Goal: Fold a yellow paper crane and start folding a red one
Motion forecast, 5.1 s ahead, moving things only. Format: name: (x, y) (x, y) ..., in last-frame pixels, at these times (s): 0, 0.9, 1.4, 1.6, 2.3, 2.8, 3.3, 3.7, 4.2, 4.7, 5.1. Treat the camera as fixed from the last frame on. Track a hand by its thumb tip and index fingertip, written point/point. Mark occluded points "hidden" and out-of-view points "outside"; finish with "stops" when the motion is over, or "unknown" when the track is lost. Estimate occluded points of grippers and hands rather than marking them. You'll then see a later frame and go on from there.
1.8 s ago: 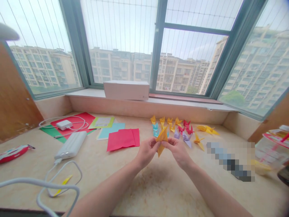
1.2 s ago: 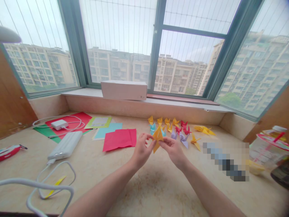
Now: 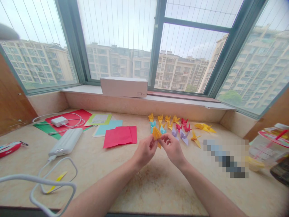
partly folded yellow paper crane: (157, 134) (154, 132) (157, 132) (157, 133) (156, 141) (155, 138) (157, 141) (155, 139) (158, 140) (158, 138) (161, 139)
left hand: (157, 142)/(158, 142) (158, 139)/(158, 143) (155, 136)/(157, 141) (155, 137)/(157, 142) (159, 141)/(158, 136) (159, 141)/(160, 142) (161, 145)/(160, 145) (157, 142)/(156, 143) (157, 144)/(157, 145) (157, 141)/(157, 142) (158, 142)/(160, 142)
right hand: (159, 139)/(160, 139) (159, 142)/(155, 142) (162, 138)/(164, 132) (163, 138)/(163, 137) (165, 140)/(162, 139) (166, 140)/(164, 138) (169, 140)/(166, 139) (171, 134)/(170, 131) (169, 133)/(172, 127) (171, 130)/(169, 131) (178, 126)/(167, 130)

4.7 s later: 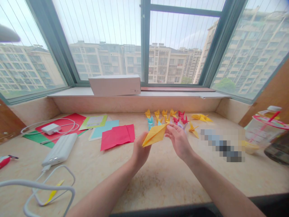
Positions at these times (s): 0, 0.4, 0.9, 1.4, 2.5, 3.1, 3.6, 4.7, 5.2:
left hand: (154, 138)/(155, 139) (155, 139)/(158, 138) (155, 134)/(156, 132) (157, 135)/(153, 134) (155, 135)/(156, 134) (154, 134)/(155, 135) (157, 136)/(156, 135) (158, 136)/(154, 134) (156, 137)/(153, 126)
right hand: (168, 125)/(165, 126) (174, 120)/(163, 126) (161, 133)/(157, 132) (159, 135)/(160, 133) (158, 136)/(158, 137) (157, 140)/(152, 138) (160, 136)/(156, 134) (158, 136)/(158, 132) (157, 136)/(155, 133)

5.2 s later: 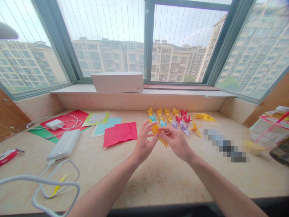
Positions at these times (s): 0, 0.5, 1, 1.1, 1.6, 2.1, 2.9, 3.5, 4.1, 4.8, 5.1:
partly folded yellow paper crane: (158, 133) (159, 133) (162, 140) (162, 140) (162, 140) (162, 140) (164, 126) (157, 130) (163, 130) stops
left hand: (159, 134)/(156, 124) (159, 137)/(161, 131) (161, 136)/(162, 138) (161, 136)/(162, 139) (161, 136)/(162, 139) (160, 136)/(162, 139) (161, 133)/(160, 132) stops
right hand: (160, 134)/(158, 131) (162, 137)/(158, 133) (163, 138)/(159, 133) (163, 138)/(159, 133) (164, 137)/(161, 138) (164, 136)/(161, 138) (168, 124)/(166, 127) (160, 133)/(158, 132) (163, 130)/(160, 130) (161, 133)/(161, 134) (162, 131)/(162, 131)

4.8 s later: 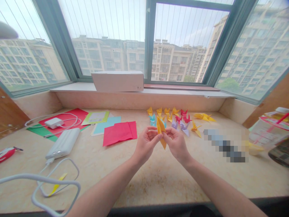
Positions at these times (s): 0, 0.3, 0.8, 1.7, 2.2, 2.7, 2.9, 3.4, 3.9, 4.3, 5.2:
left hand: (163, 135)/(157, 130) (159, 132)/(159, 131) (161, 133)/(158, 131) (158, 131)/(155, 130) (159, 132)/(156, 127) (158, 130)/(156, 128) (160, 132)/(159, 130) (160, 132)/(159, 130) (164, 137)/(165, 134) (164, 137)/(166, 135) (165, 136)/(162, 138)
right hand: (161, 132)/(161, 134) (162, 131)/(162, 131) (160, 134)/(160, 133) (160, 133)/(155, 132) (162, 131)/(155, 130) (160, 134)/(155, 132) (159, 134)/(156, 134) (160, 133)/(161, 129) (165, 133)/(165, 120) (164, 133)/(164, 121) (164, 131)/(162, 124)

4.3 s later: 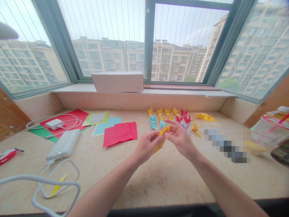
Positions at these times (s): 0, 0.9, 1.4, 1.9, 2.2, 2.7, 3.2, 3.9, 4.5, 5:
left hand: (165, 137)/(166, 136) (165, 137)/(163, 138) (167, 139)/(165, 141) (167, 140)/(167, 140) (165, 137)/(167, 141) (166, 138)/(168, 141) (159, 132)/(163, 133) (160, 134)/(162, 133) (161, 134)/(160, 139) (161, 133)/(159, 134)
right hand: (164, 134)/(164, 122) (164, 131)/(163, 125) (165, 130)/(163, 130) (167, 128)/(165, 129) (163, 132)/(161, 131) (166, 129)/(163, 128) (162, 133)/(159, 131) (161, 135)/(157, 127) (161, 135)/(157, 130) (162, 132)/(164, 130)

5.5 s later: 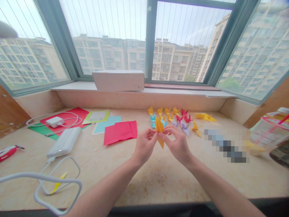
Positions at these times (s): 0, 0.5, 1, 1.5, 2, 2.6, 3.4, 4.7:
partly folded yellow paper crane: (160, 130) (162, 128) (160, 129) (157, 127) (155, 126) (156, 127) (160, 127) (160, 129)
left hand: (160, 133)/(158, 136) (162, 135)/(162, 135) (160, 134)/(159, 134) (157, 131)/(157, 131) (157, 130)/(156, 131) (158, 131)/(157, 134) (160, 133)/(161, 132) (160, 134)/(159, 133)
right hand: (161, 134)/(162, 134) (164, 131)/(163, 131) (163, 134)/(161, 132) (160, 135)/(160, 129) (162, 132)/(161, 130) (160, 137)/(160, 136) (164, 135)/(161, 130) (162, 135)/(162, 134)

